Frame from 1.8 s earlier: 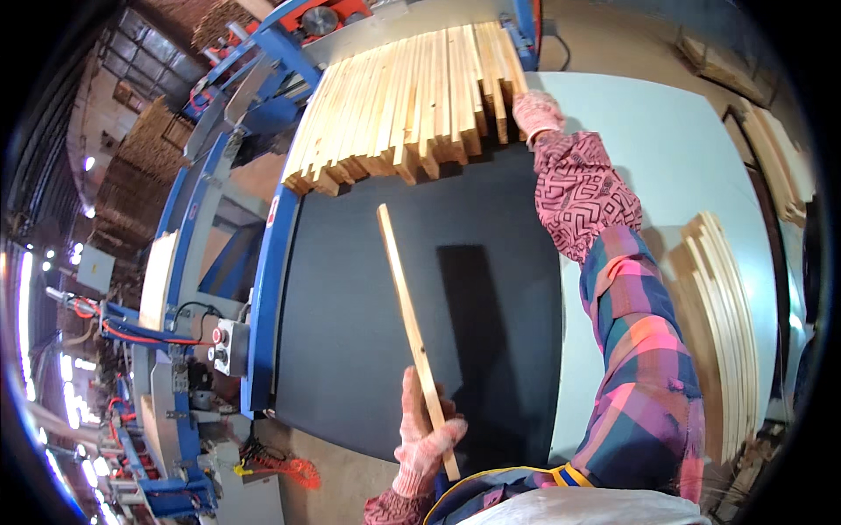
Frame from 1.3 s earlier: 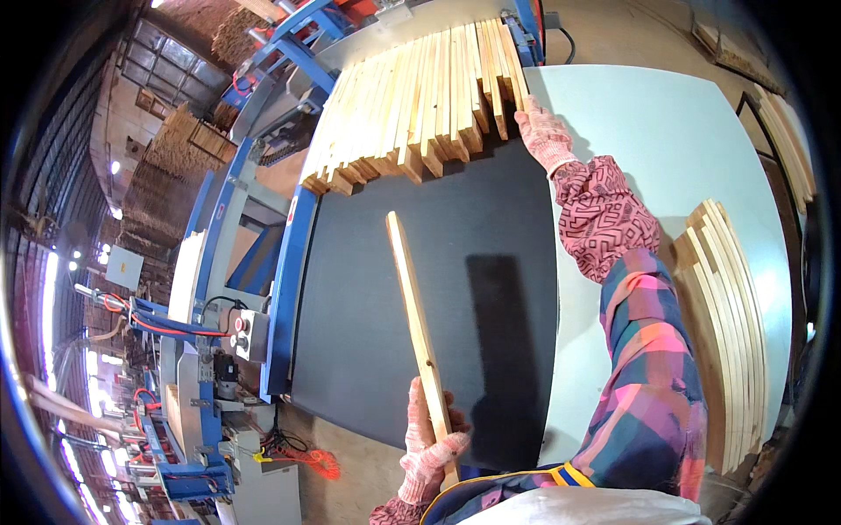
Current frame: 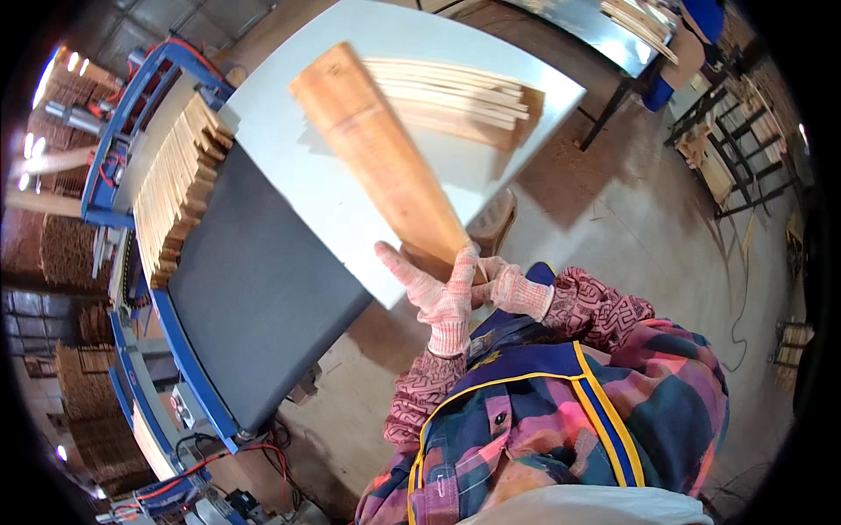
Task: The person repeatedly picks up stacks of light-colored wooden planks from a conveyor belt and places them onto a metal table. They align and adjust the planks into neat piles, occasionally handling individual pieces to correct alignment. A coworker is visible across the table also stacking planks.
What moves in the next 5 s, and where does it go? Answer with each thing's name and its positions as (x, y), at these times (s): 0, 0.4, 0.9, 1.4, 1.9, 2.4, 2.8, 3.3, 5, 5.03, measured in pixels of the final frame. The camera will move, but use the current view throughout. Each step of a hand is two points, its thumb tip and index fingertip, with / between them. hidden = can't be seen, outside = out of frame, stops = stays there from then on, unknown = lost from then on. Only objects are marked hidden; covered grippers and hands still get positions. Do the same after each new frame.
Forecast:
wooden plank: (384, 164) (618, 153) (719, 198) (735, 181) (731, 167) (715, 139) hidden hidden hidden hidden
small bundle of wooden planks: hidden hidden (656, 41) (656, 41) (656, 41) (657, 46) (651, 43) (632, 14) (742, 183) (741, 183)
left hand: (468, 254)/(383, 245) (610, 210)/(590, 181) (693, 225)/(690, 207) (727, 177)/(725, 168) (676, 87)/(661, 82) (658, 53)/(650, 57) (651, 51)/(643, 55) (646, 49)/(630, 44) (717, 122)/(717, 120) (720, 125)/(720, 123)
right hand: (464, 299)/(454, 277) (615, 246)/(605, 242) (703, 223)/(697, 229) (721, 194)/(719, 203) (718, 178)/(720, 188) (713, 142)/(710, 153) (717, 149)/(715, 156) (676, 102)/(671, 106) (731, 187)/(731, 200) (731, 187)/(731, 199)

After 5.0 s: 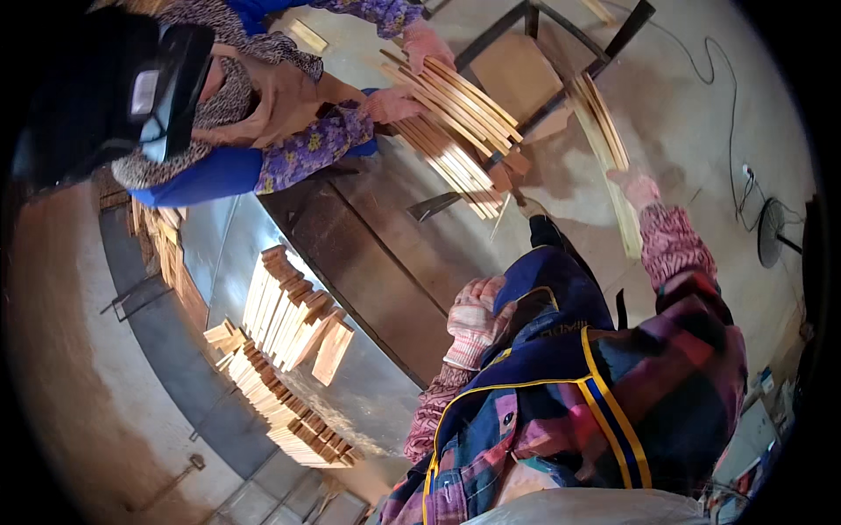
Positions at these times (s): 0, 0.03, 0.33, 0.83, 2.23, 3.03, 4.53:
small bundle of wooden planks: (608, 151) (604, 144) (561, 124) (514, 100) (463, 127) (466, 144) (451, 126)
left hand: (510, 306)/(495, 277) (517, 302)/(501, 272) (514, 289)/(499, 263) (509, 277)/(494, 256) (520, 272)/(503, 254) (517, 265)/(502, 249) (505, 257)/(491, 241)
right hand: (608, 183)/(622, 175) (603, 171)/(618, 163) (569, 145)/(584, 135) (521, 117)/(538, 110) (465, 151)/(475, 136) (452, 138)/(453, 147) (499, 182)/(482, 152)

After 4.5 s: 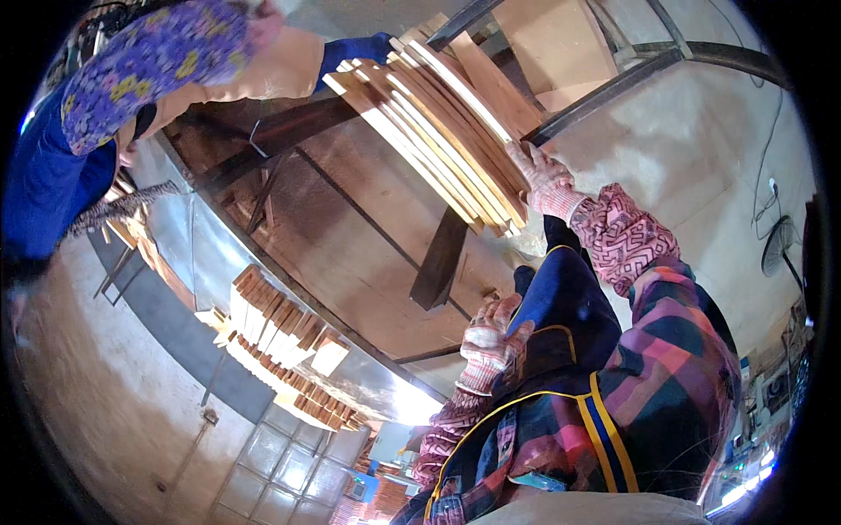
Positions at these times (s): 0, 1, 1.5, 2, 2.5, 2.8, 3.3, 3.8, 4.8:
large stack of wooden planks: (276, 320) (276, 320) (276, 320) (282, 327) (300, 334) (300, 338) (336, 350) (441, 468) (470, 493)
left hand: (528, 325)/(513, 298) (445, 413)/(432, 390) (387, 379)/(382, 367) (331, 349)/(345, 345) (333, 360)/(339, 351) (336, 375)/(336, 359) (352, 384)/(369, 358) (472, 492)/(477, 471) (484, 498)/(489, 493)
right hand: (531, 196)/(513, 146) (365, 342)/(347, 319) (290, 333)/(280, 320) (243, 295)/(247, 267) (278, 300)/(288, 270) (272, 292)/(264, 277) (281, 305)/(301, 292) (385, 446)/(398, 427) (441, 488)/(453, 481)

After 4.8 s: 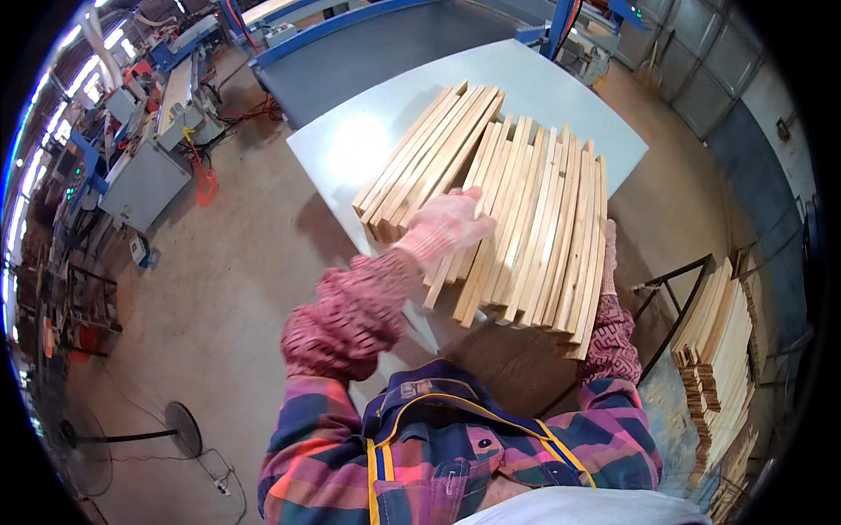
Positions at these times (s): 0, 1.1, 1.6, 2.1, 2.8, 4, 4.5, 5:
large stack of wooden planks: (532, 230) (416, 199) (451, 207) (444, 210) (447, 183) hidden hidden (352, 235)
small stack of curved wooden planks: (427, 157) (403, 134) (398, 124) (392, 122) (420, 99) hidden hidden (369, 112)
left hand: (486, 221)/(467, 193) (360, 202)/(346, 163) (347, 170)/(329, 138) (328, 161)/(317, 133) (323, 320)/(321, 312) (283, 433)/(285, 430) (245, 419)/(247, 414) (243, 423)/(248, 420)

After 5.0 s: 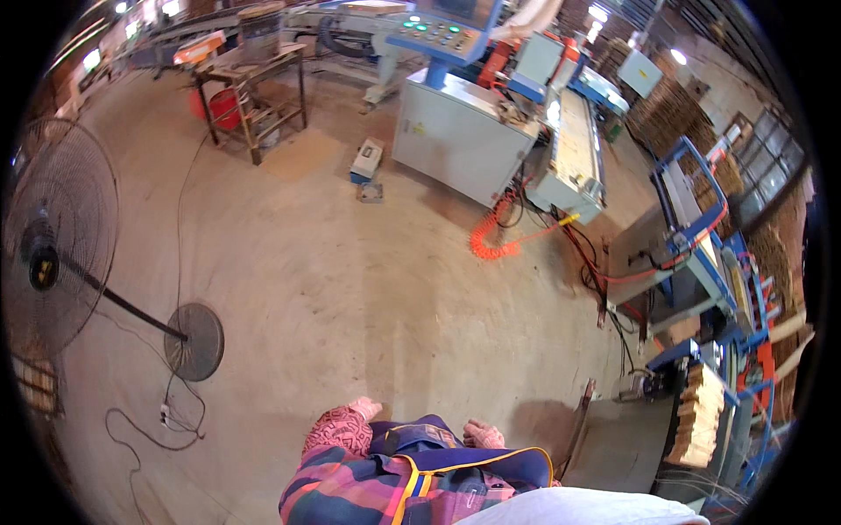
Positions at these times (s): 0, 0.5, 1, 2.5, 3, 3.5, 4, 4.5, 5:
left hand: (382, 408)/(375, 404) (420, 450)/(421, 445) (441, 506)/(443, 504) outside outside unknown
right hand: (465, 431)/(464, 427) (472, 513)/(473, 509) outside outside outside outside unknown

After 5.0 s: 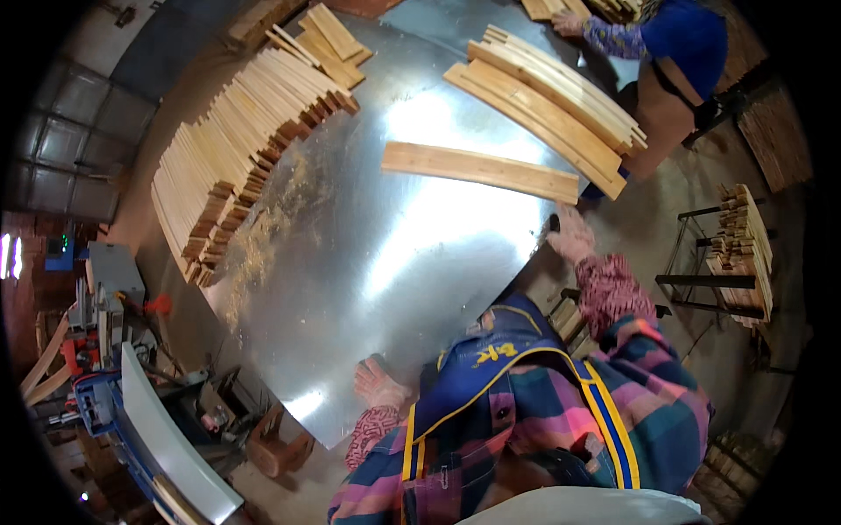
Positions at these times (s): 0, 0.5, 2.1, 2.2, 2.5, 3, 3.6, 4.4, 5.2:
curved wooden plank: (481, 169) (464, 169) (457, 157) (469, 162) (592, 241) (691, 332) (600, 351) hidden hidden
left hand: (409, 382)/(364, 358) (448, 338)/(399, 330) (445, 239)/(432, 227) (444, 244)/(431, 228) (513, 277)/(511, 255) (591, 279)/(601, 256) (596, 320)/(592, 301) (501, 256)/(489, 238) (422, 225)/(389, 224)
right hand: (551, 237)/(561, 205) (516, 189)/(514, 161) (490, 195)/(498, 169) (494, 192)/(504, 162) (571, 254)/(563, 249) (680, 358)/(681, 359) (613, 343)/(605, 350) (546, 174)/(544, 165) (364, 45)/(378, 35)

